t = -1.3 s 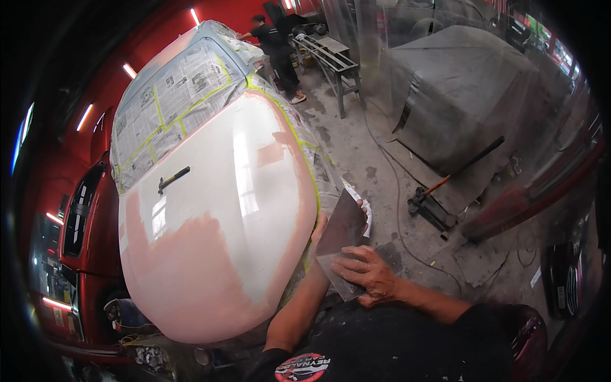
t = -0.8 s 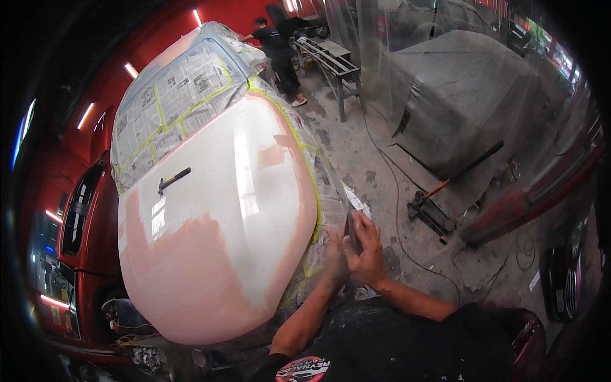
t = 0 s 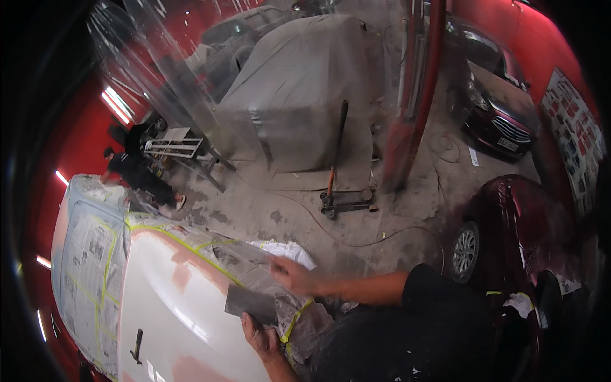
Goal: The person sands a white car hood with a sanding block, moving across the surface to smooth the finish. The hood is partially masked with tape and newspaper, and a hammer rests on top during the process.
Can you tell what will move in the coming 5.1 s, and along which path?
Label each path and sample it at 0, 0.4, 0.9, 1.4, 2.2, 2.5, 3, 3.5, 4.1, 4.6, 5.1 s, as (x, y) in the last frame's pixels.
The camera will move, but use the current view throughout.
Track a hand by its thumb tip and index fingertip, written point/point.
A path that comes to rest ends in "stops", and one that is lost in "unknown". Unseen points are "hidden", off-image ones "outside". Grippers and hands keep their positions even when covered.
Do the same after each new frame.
dark metal putty spreader: (251, 305) (251, 305) (282, 307) (281, 307) (276, 293) (266, 314) (287, 325) (258, 311) (287, 302) (303, 323) (280, 339)
gray metal putty spreader: (256, 261) (268, 333) (256, 269) (270, 263) (278, 311) (279, 262) (302, 273) (313, 268) (268, 273) (288, 313) (273, 319)
left hand: (250, 314)/(252, 300) (223, 317)/(245, 296) (264, 308)/(268, 293) (289, 313)/(263, 301) (275, 304)/(285, 306) (258, 311)/(267, 305) (274, 324)/(278, 314) (242, 311)/(248, 300) (274, 304)/(280, 295) (305, 331)/(304, 330) (275, 341)/(272, 331)
right hand: (268, 279)/(264, 263) (282, 349)/(255, 328) (256, 288)/(251, 268) (272, 266)/(274, 277) (297, 297)/(284, 298) (298, 280)/(279, 278) (306, 275)/(303, 261) (319, 268)/(321, 254) (281, 282)/(281, 283) (289, 321)/(291, 313) (310, 288)/(314, 286)

